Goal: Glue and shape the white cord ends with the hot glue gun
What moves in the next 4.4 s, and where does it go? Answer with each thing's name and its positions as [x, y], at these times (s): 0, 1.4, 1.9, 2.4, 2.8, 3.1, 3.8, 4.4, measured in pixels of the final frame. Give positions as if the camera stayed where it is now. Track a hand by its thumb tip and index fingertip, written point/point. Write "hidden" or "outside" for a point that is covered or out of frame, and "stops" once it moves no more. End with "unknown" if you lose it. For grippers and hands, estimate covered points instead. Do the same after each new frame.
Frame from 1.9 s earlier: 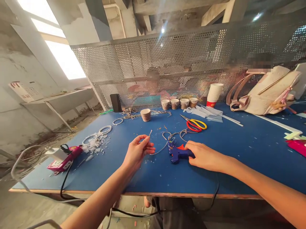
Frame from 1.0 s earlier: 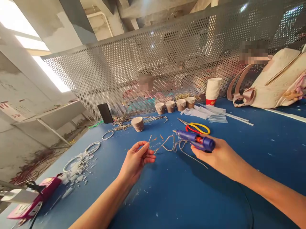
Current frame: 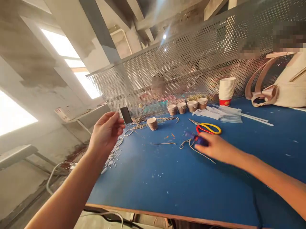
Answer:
blue hot glue gun: [199, 140] [195, 169] [195, 169] [195, 169] [190, 168] [190, 169] [195, 151] [194, 152]
white cord: [119, 111] hidden [113, 191] [132, 142] [153, 138] [165, 139] [167, 144] [170, 147]
right hand: [197, 146]/[198, 145] outside [131, 228]/outside outside [205, 176]/[196, 168] [208, 177]/[195, 167] [187, 154]/[195, 166] [187, 154]/[198, 167]

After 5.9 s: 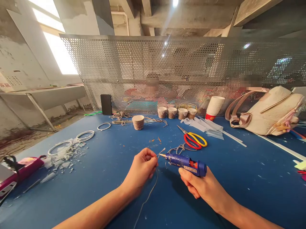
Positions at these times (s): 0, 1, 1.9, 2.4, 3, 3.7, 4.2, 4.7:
blue hot glue gun: [187, 165] [186, 166] [184, 169] [168, 189] [167, 196] stops
white cord: [158, 155] [159, 156] [153, 150] [150, 146] [153, 147] stops
left hand: [158, 160]/[156, 159] [159, 159]/[156, 160] [155, 152]/[151, 154] [152, 148]/[148, 150] [154, 147]/[152, 152] [153, 149]/[151, 157] [156, 152]/[153, 158] [153, 150]/[148, 156]
right hand: [178, 167]/[188, 184] [177, 168]/[189, 185] [176, 173]/[187, 184] [179, 187]/[170, 174] [152, 154]/[153, 154] [154, 156]/[157, 160] [156, 156]/[157, 160] [155, 159]/[158, 163]

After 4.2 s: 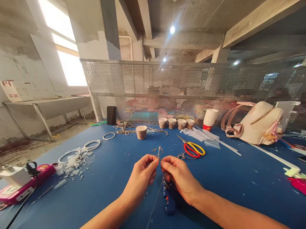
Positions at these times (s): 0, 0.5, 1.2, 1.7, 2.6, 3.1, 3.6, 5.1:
white cord: [159, 156] [157, 156] [164, 207] [146, 192] [138, 203] [131, 187] [132, 189] [144, 204]
left hand: [161, 158]/[157, 165] [158, 156]/[154, 163] [149, 185]/[147, 194] [143, 200]/[138, 200] [135, 212]/[130, 214] [130, 190]/[126, 197] [130, 195]/[126, 200] [148, 218]/[142, 218]
right hand: [160, 162]/[162, 167] [160, 165]/[163, 168] [156, 183]/[156, 187] [144, 189]/[143, 191] [137, 198]/[136, 200] [133, 195]/[131, 204] [137, 198]/[134, 201] [147, 188]/[148, 193]

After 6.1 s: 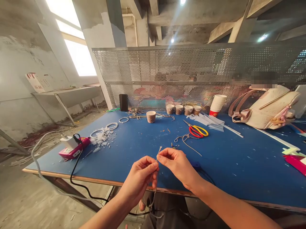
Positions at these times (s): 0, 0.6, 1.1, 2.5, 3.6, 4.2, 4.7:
blue hot glue gun: [195, 167] [195, 167] [195, 167] [179, 159] [178, 170] stops
left hand: [159, 164]/[156, 169] [158, 164]/[156, 171] [156, 162]/[154, 168] [156, 156]/[154, 160] [158, 159]/[155, 161] stops
right hand: [156, 157]/[157, 160] [157, 163]/[155, 163] [161, 175]/[152, 171] [186, 163]/[180, 156] [174, 174]/[179, 183] [174, 173]/[178, 181] [174, 175]/[180, 183]

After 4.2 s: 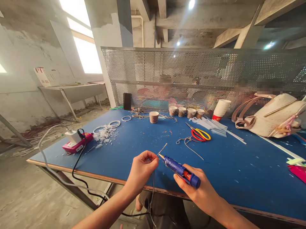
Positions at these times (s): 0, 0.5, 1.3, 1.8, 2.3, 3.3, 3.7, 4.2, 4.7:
blue hot glue gun: [181, 171] [183, 171] [180, 172] [182, 170] [180, 172] [179, 172] [185, 167] [177, 164] [175, 156]
left hand: [160, 159]/[157, 162] [160, 160]/[157, 162] [160, 161]/[156, 162] [159, 161]/[156, 162] [158, 161]/[156, 162] [159, 161]/[156, 162] [159, 161]/[155, 162] [157, 159]/[152, 161] [165, 164]/[159, 168]
right hand: [175, 175]/[179, 183] [176, 176]/[181, 185] [175, 175]/[178, 182] [176, 175]/[181, 184] [175, 175]/[182, 184] [175, 175]/[181, 184] [179, 169]/[183, 178] [176, 174]/[177, 162] [162, 163]/[161, 167]

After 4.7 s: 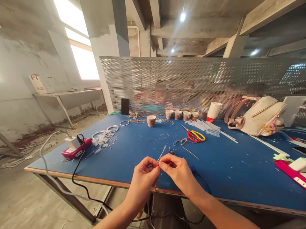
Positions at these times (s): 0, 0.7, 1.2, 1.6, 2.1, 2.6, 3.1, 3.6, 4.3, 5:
white cord: [158, 161] [159, 162] [164, 186] [152, 164] [154, 193] [147, 216] [142, 185] [148, 214] [140, 196] [138, 186]
left hand: [162, 163]/[157, 169] [159, 165]/[155, 170] [156, 178]/[153, 184] [149, 166]/[147, 173] [137, 196]/[135, 209] [127, 212]/[122, 224] [138, 184]/[134, 194] [140, 218]/[133, 225] [138, 198]/[133, 203] [136, 190]/[132, 195]
right hand: [160, 163]/[159, 167] [163, 165]/[165, 165] [164, 175]/[164, 177] [156, 172]/[154, 175] [154, 190]/[155, 192] [147, 219]/[152, 215] [138, 198]/[140, 201] [143, 202]/[146, 204] [139, 195]/[141, 200] [144, 191]/[142, 200]

